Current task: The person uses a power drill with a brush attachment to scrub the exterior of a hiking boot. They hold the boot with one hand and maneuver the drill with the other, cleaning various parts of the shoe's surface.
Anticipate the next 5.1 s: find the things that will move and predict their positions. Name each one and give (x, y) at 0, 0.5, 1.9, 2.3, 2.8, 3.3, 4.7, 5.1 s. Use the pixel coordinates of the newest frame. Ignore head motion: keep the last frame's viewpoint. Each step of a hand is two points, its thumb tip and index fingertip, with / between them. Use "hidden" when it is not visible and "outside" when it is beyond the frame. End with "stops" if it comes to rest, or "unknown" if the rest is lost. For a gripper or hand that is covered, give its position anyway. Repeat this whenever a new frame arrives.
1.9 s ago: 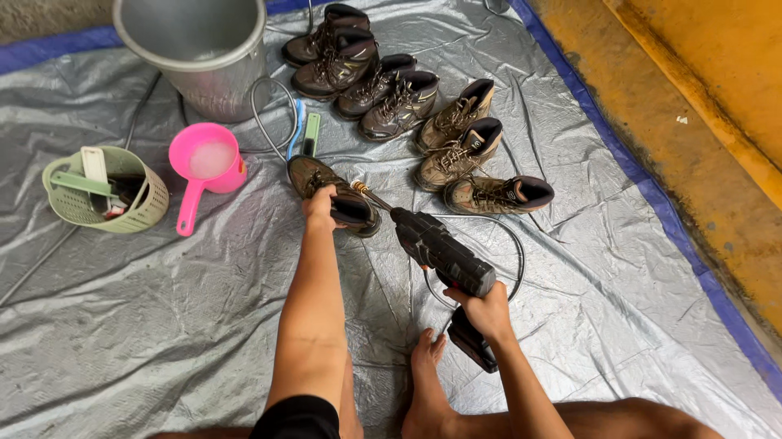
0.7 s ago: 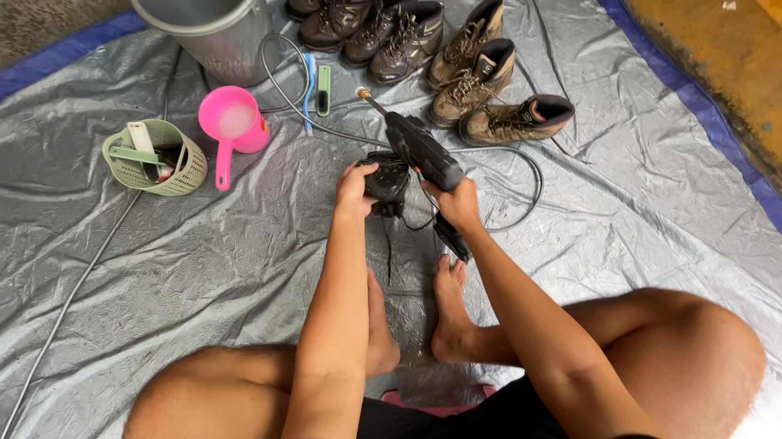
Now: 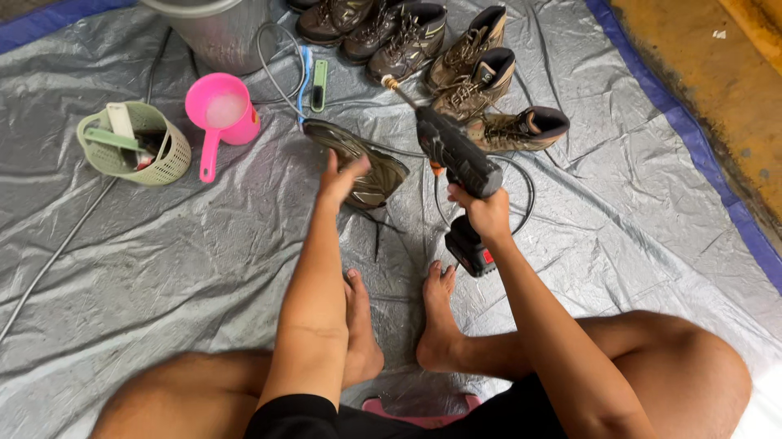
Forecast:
dark olive hiking boot: (364, 166) (351, 153) (339, 143) (336, 139) (336, 123) stops
black cordless drill-style pressure washer gun: (457, 154) (454, 188) (427, 223) (427, 200) (424, 201) (428, 235) (431, 246) (444, 232)
left hand: (370, 158)/(330, 148) (358, 174)/(347, 178) (329, 165)/(327, 150) (319, 151)/(314, 142) (320, 142)/(325, 137) (316, 160)/(320, 132) (316, 163)/(323, 134) (323, 160)/(326, 133)
right hand: (447, 186)/(452, 190) (461, 222)/(466, 224) (449, 264)/(452, 247) (456, 234)/(457, 214) (472, 220)/(462, 201) (465, 233)/(463, 231) (470, 240)/(467, 239) (491, 240)/(468, 224)

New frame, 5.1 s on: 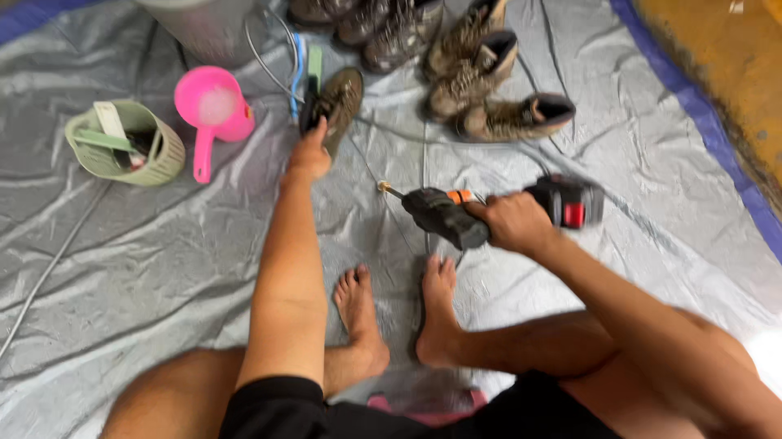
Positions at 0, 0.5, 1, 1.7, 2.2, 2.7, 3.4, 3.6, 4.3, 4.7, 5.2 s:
dark olive hiking boot: (334, 107) (333, 111) (334, 102) (350, 112) (351, 112) (353, 115) (351, 123) (353, 122) (347, 123) stops
black cordless drill-style pressure washer gun: (445, 217) (439, 222) (440, 227) (438, 239) (442, 241) (447, 231) (454, 231) (452, 227) (457, 222) (464, 207) (446, 227)
left hand: (323, 147)/(324, 120) (315, 149)/(323, 118) (330, 133)/(325, 115) (331, 130)/(339, 119) (333, 142)/(339, 118) (331, 140)/(341, 127) (337, 131)/(342, 125) (340, 133)/(338, 129) (343, 150)/(333, 118) (339, 151)/(331, 127) (344, 148)/(332, 129)
right hand: (492, 224)/(469, 209) (487, 216)/(479, 214) (485, 223)/(478, 222) (483, 229)/(477, 229) (487, 237)/(480, 234) (489, 247)/(484, 232) (491, 256)/(495, 231) (489, 251)/(488, 229) (507, 247)/(491, 215) (517, 217)/(499, 194) (493, 223)/(482, 215)

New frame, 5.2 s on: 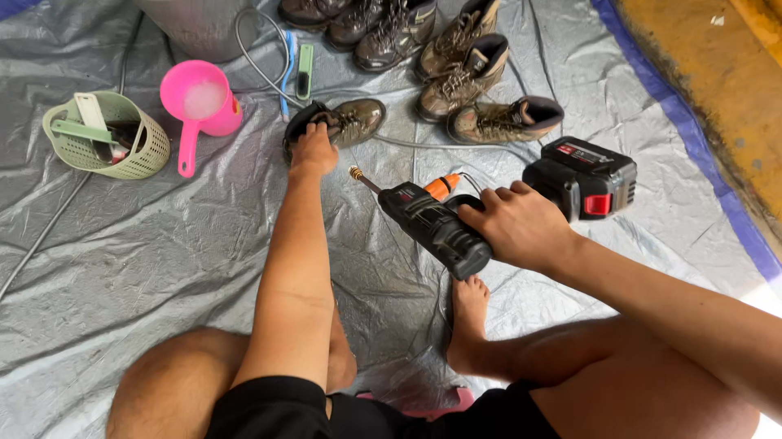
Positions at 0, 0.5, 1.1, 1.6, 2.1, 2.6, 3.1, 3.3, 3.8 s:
black cordless drill-style pressure washer gun: (435, 227) (417, 228) (441, 232) (446, 226) (460, 218) (457, 222) (448, 212) stops
left hand: (335, 146)/(323, 126) (332, 150)/(322, 128) (342, 124)/(323, 124) (341, 137)/(335, 128) (339, 134)/(332, 124) (338, 128)/(331, 127) (329, 128)/(325, 123) (324, 133)/(319, 124) (325, 126)/(324, 123)
right hand: (482, 224)/(472, 216) (463, 225)/(452, 217) (493, 245)/(480, 229) (500, 248)/(483, 224) (514, 243)/(495, 216) (510, 246)/(489, 217) (499, 240)/(487, 215) stops

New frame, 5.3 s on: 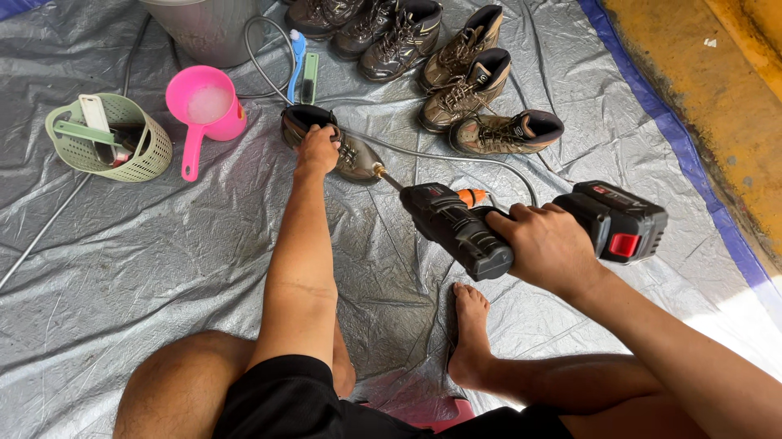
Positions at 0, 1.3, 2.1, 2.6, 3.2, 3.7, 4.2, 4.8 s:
dark olive hiking boot: (332, 144) (333, 144) (335, 139) (348, 145) (353, 141) (354, 139) (351, 137) (356, 146)
black cordless drill-style pressure washer gun: (457, 228) (449, 217) (440, 233) (453, 228) (457, 239) (445, 241) (454, 229) (481, 220)
left hand: (337, 143)/(337, 135) (343, 141)/(339, 129) (350, 132)/(337, 125) (344, 132)/(353, 133) (362, 134)/(355, 127) (364, 137)/(355, 129) (360, 138)/(358, 122) (366, 147)/(360, 138)
right hand: (507, 252)/(495, 232) (498, 242)/(490, 223) (486, 246)/(478, 229) (501, 246)/(493, 230) (509, 256)/(496, 240) (496, 262)/(484, 244) (500, 251)/(494, 233) (532, 247)/(524, 225)

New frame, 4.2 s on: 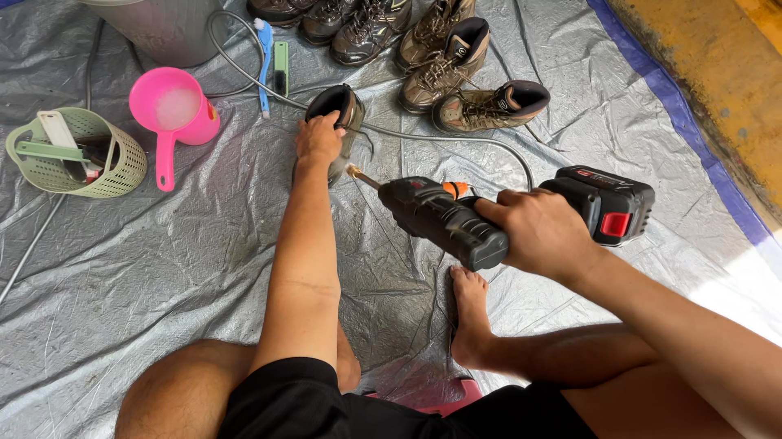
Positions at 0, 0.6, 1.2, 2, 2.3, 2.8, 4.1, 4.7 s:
dark olive hiking boot: (332, 129) (338, 139) (340, 148) (339, 113) (324, 127) (319, 142) (322, 118) (331, 128)
black cordless drill-style pressure washer gun: (442, 221) (469, 209) (500, 177) (499, 179) (496, 191) (480, 195) (489, 189) (487, 192)
left hand: (341, 130)/(338, 114) (348, 139)/(341, 130) (333, 108)/(328, 107) (354, 95)/(331, 102) (348, 125)/(346, 122) (325, 140)/(334, 138) (333, 93)/(328, 122) (328, 153)/(308, 139)
right hand: (491, 240)/(483, 221) (524, 233)/(513, 211) (561, 213)/(544, 184) (556, 214)/(557, 200) (547, 225)/(547, 208) (534, 227)/(521, 196) (533, 221)/(534, 195) (557, 222)/(532, 202)

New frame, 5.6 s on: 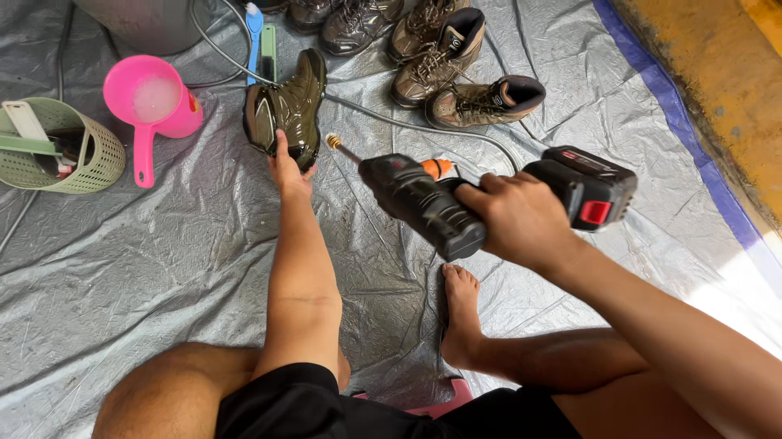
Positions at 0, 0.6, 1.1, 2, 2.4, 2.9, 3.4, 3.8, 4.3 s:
dark olive hiking boot: (288, 112) (273, 105) (274, 104) (271, 107) (277, 108) (279, 130) (279, 135) (275, 139) (274, 144)
black cordless drill-style pressure washer gun: (423, 204) (388, 235) (398, 240) (408, 193) (433, 169) (437, 156) (438, 150) (434, 137) (424, 150)
left hand: (278, 132)/(277, 148) (281, 114)/(264, 140) (283, 115)/(259, 141) (288, 124)/(259, 143) (292, 133)/(254, 145) (286, 150)/(260, 161) (283, 157)/(255, 159) (274, 163)/(239, 166) (269, 167)/(244, 170)
right hand: (479, 227)/(460, 201) (435, 223)/(429, 221) (447, 231)/(442, 230) (456, 213)/(449, 195) (487, 214)/(473, 176) (490, 197)/(476, 154) (484, 189)/(472, 154) (475, 177)/(469, 147) (452, 186)/(470, 173)

